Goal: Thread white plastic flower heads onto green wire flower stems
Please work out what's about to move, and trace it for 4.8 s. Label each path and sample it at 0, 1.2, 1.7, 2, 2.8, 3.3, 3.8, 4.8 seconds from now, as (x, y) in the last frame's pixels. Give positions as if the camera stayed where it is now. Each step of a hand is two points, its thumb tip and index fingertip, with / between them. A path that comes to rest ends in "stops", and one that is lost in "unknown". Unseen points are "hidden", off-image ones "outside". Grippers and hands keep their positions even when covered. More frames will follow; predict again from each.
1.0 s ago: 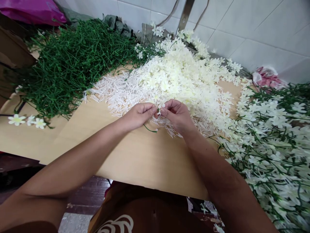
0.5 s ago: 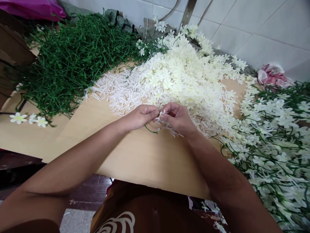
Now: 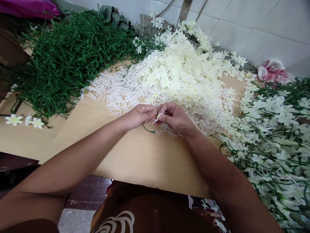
green wire flower stem: (146, 128) (142, 108) (142, 110) (144, 111) hidden hidden hidden hidden
thin white plastic stamen: hidden hidden (176, 118) (186, 107) (185, 107) (181, 106) (182, 104) (185, 110)
white plastic flower head: hidden hidden hidden hidden hidden (165, 92) (175, 102) (173, 108)
left hand: (165, 111)/(151, 121) (147, 86)/(141, 99) (147, 91)/(144, 101) (148, 94)/(145, 102) (162, 98)/(163, 96) (163, 93)/(165, 89) (177, 102)/(176, 97) (165, 105)/(166, 103)
right hand: (157, 119)/(161, 115) (166, 130)/(166, 128) (177, 118)/(177, 119) (184, 109)/(185, 107) (184, 108)/(183, 105) (179, 106)/(181, 107) (183, 104)/(183, 107) (178, 109)/(182, 111)

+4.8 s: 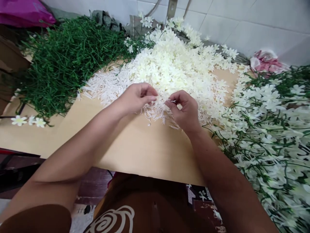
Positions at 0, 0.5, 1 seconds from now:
green wire flower stem: hidden (132, 107) (121, 85)
thin white plastic stamen: (172, 102) (161, 110) (139, 126)
white plastic flower head: (161, 101) (154, 111) (133, 129)
left hand: (154, 98)/(155, 97) (133, 108)/(133, 106) (124, 82)/(125, 82)
right hand: (166, 102)/(169, 103) (156, 111)/(159, 110) (134, 128)/(137, 128)

